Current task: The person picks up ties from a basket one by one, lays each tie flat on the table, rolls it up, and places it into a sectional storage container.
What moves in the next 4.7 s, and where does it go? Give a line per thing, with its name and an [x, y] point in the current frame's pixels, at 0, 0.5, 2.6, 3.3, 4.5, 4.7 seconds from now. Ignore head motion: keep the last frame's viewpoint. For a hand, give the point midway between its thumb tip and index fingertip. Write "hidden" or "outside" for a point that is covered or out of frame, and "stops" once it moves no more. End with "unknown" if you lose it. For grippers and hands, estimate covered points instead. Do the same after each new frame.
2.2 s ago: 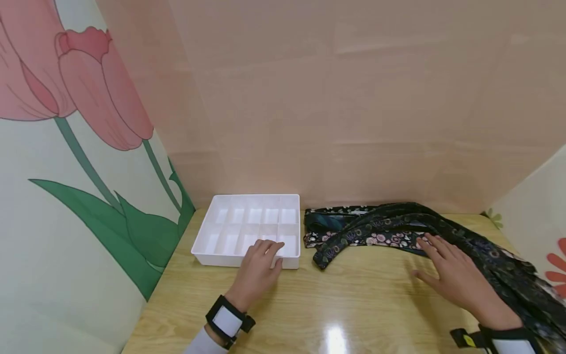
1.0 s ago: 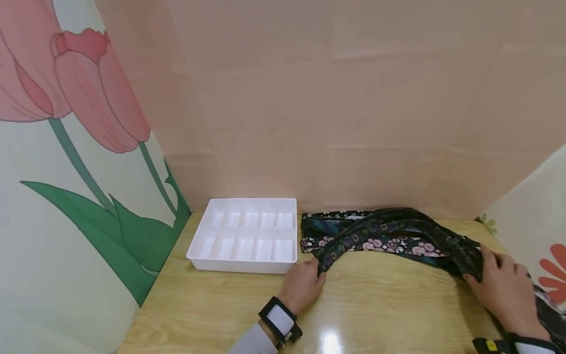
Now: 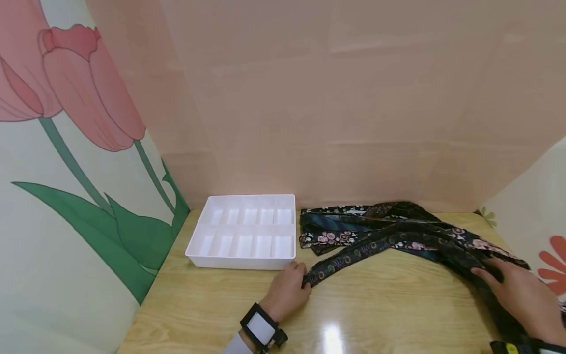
dark tie with purple and green floral pattern: [410, 234] [404, 260] [362, 294] [361, 294] [349, 292] [349, 293]
left hand: [321, 281] [297, 273] [227, 270] [223, 274] [217, 276] [216, 276]
right hand: [499, 270] [488, 279] unknown

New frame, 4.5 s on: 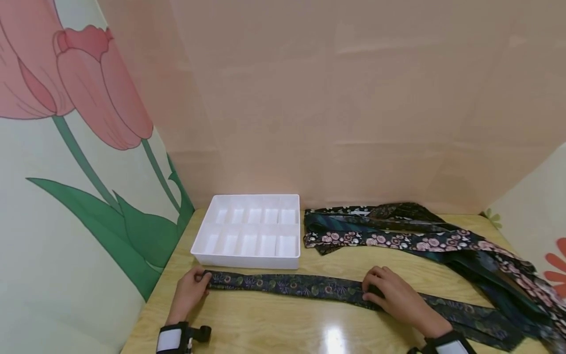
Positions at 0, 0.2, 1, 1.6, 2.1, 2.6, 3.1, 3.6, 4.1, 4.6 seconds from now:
dark tie with purple and green floral pattern: [354, 292] [354, 292] [362, 294] [367, 295] [369, 295] [372, 296] stops
left hand: [222, 275] [221, 275] [222, 278] [230, 273] [234, 276] [247, 276] [249, 286] [249, 289] [248, 283] [258, 287]
right hand: [377, 295] [379, 292] [295, 299] [268, 299] [267, 300] unknown

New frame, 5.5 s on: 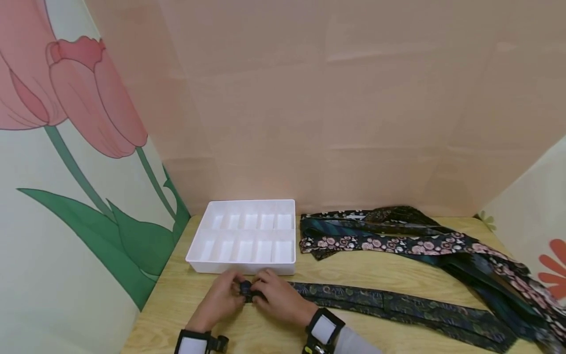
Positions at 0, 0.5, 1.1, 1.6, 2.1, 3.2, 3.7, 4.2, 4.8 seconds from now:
dark tie with purple and green floral pattern: [375, 302] [375, 302] [376, 303] [375, 304] [374, 305] [371, 307] [367, 307] stops
left hand: [258, 291] [266, 295] [270, 294] [273, 297] [277, 301] [286, 302] [288, 305] [292, 304] [294, 306]
right hand: [266, 295] [271, 295] [272, 291] [275, 296] [275, 299] [286, 302] [288, 304] [291, 304] [296, 306]

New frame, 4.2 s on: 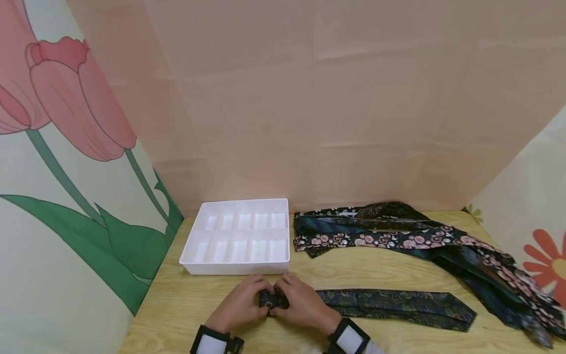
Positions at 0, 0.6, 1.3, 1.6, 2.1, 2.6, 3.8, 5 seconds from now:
dark tie with purple and green floral pattern: [359, 303] [359, 303] [358, 303] [355, 303] [355, 303] [353, 302] [291, 310] [294, 310]
left hand: [287, 302] [289, 304] [294, 303] [295, 305] [298, 307] [299, 309] [304, 312] [306, 313]
right hand: [287, 303] [291, 305] [296, 305] [296, 306] [299, 307] [300, 310] [303, 312] [305, 313]

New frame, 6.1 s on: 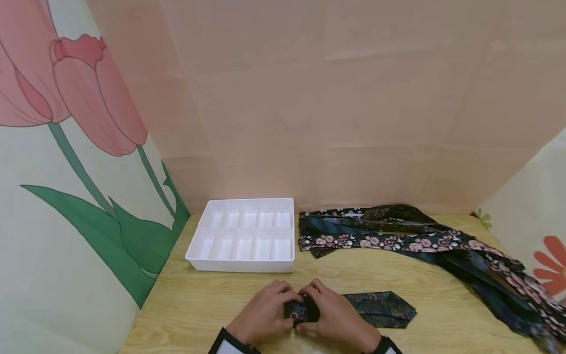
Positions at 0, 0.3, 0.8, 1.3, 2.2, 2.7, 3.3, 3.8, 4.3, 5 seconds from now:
dark tie with purple and green floral pattern: [302, 310] [304, 311] [306, 311] [309, 312] [309, 313] [311, 312] [312, 314] [314, 312] [317, 313] [319, 313]
left hand: [314, 312] [318, 314] [320, 314] [325, 314] [325, 314] [327, 312] [327, 314] [330, 313] [333, 313] [335, 306]
right hand: [313, 312] [316, 313] [316, 314] [322, 314] [322, 314] [324, 313] [326, 313] [328, 312] [331, 312] [335, 315]

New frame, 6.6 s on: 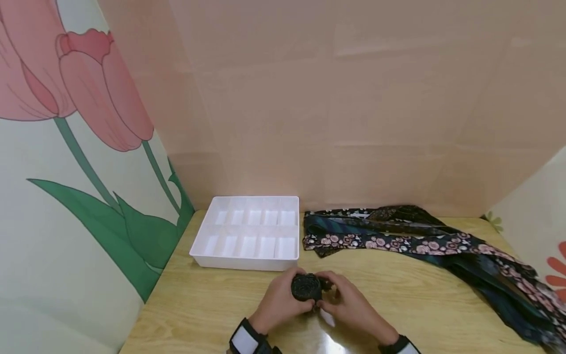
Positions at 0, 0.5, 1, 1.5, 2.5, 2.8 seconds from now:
dark tie with purple and green floral pattern: [307, 287] [293, 246] [291, 209] [288, 200] [290, 206] [290, 205]
left hand: [326, 288] [311, 243] [307, 206] [304, 199] [305, 206] [305, 206]
right hand: [330, 288] [322, 255] [310, 251] stops

